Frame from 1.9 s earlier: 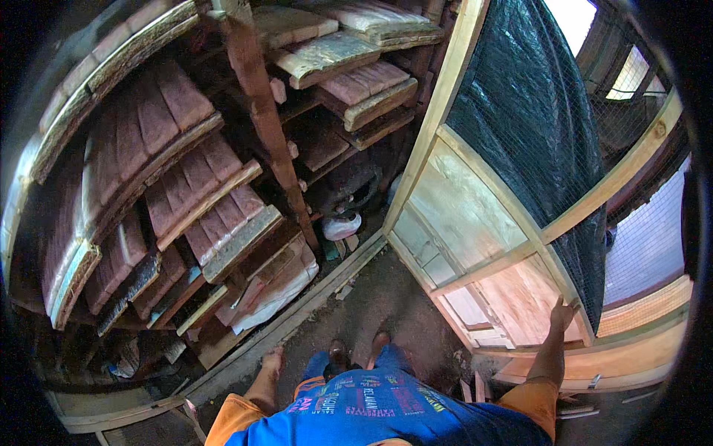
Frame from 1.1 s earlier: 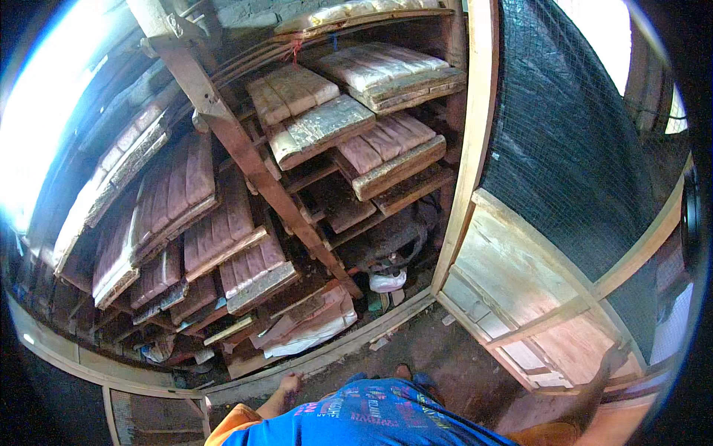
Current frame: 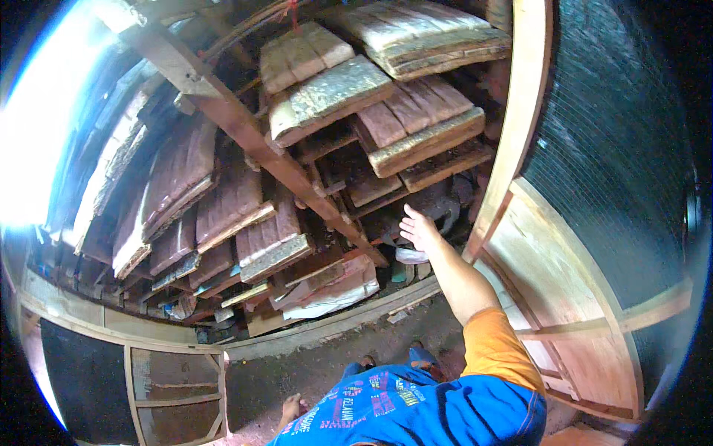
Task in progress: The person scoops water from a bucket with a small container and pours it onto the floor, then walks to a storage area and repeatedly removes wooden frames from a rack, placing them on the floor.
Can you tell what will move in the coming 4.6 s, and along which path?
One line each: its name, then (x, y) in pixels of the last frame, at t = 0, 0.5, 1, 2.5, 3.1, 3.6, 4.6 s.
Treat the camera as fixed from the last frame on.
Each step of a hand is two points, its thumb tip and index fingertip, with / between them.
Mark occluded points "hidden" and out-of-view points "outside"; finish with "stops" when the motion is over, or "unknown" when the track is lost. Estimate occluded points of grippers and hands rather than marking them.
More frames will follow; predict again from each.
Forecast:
narrow white-speckled wooden board: (371, 184) (366, 183) (371, 228) (364, 311) (347, 302) (333, 287) hidden
left hand: (300, 395)/(302, 398) (306, 417)/(312, 422) (298, 396)/(302, 400) (291, 403)/(292, 406) (277, 419)/(279, 423) (272, 407)/(276, 411) (281, 402)/(283, 405)
right hand: (406, 207)/(409, 213) (372, 185)/(373, 186) (400, 270)/(400, 261) (394, 347)/(395, 341) (366, 335)/(365, 332) (344, 303)/(344, 302) (427, 237)/(428, 249)

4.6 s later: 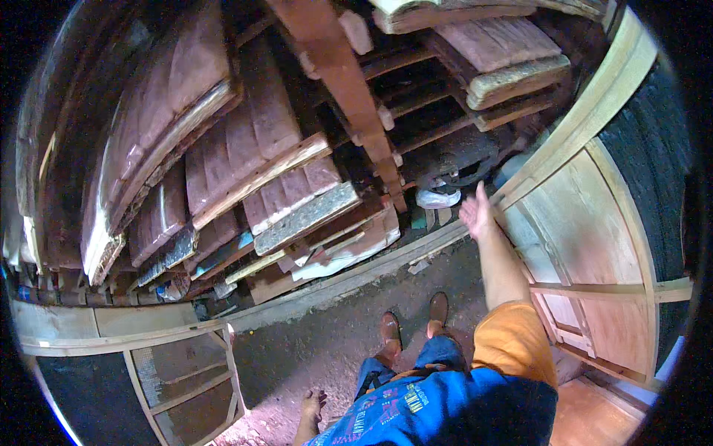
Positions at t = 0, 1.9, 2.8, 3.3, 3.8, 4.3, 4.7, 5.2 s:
long wide speckled wooden tray: (513, 109) (487, 199) (489, 237) (526, 295) (461, 428) outside outside outside
left hand: (317, 388)/(319, 390) (417, 243)/(408, 232) (434, 267)/(443, 259) (410, 268)/(409, 261) (360, 292)/(366, 286) (401, 277)/(404, 270) (374, 276)/(383, 274) (376, 284)/(388, 282)
right hand: (482, 185)/(472, 197) (498, 290)/(507, 269) (510, 363)/(517, 344) (494, 355)/(513, 358) outside outside outside outside

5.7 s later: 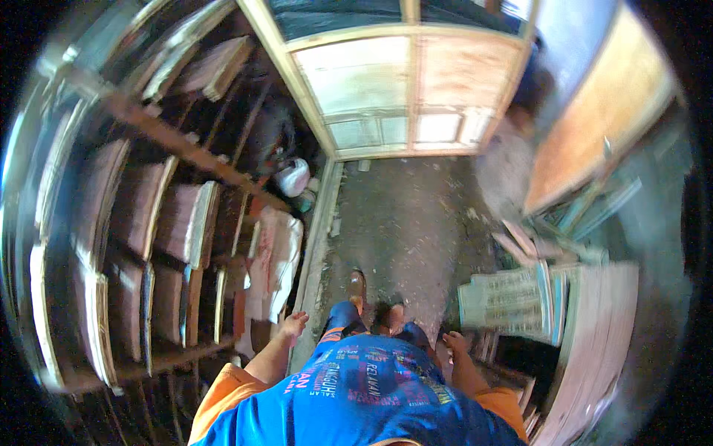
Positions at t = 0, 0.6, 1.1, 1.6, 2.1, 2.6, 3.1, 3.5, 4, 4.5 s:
short wide speckled wooden tray: hidden (237, 226) (244, 227) (249, 229) (264, 232) (265, 241) (370, 259) (454, 280) (480, 303) (492, 305)
left hand: (306, 314)/(307, 313) (266, 303)/(273, 304) (235, 253)/(245, 257) (248, 253)/(251, 253) (292, 272)/(295, 270) (306, 289)/(311, 284) (350, 311)/(357, 316) (317, 330)/(317, 331) (288, 322)/(291, 326) (294, 322)/(292, 321)
right hand: (444, 335)/(449, 333) (443, 296)/(443, 293) (426, 296)/(427, 290) (423, 318)/(429, 313) (401, 298)/(406, 291) (346, 280)/(346, 280) (392, 283)/(396, 277) (456, 300)/(461, 295) (489, 318)/(492, 314) (506, 327)/(518, 319)

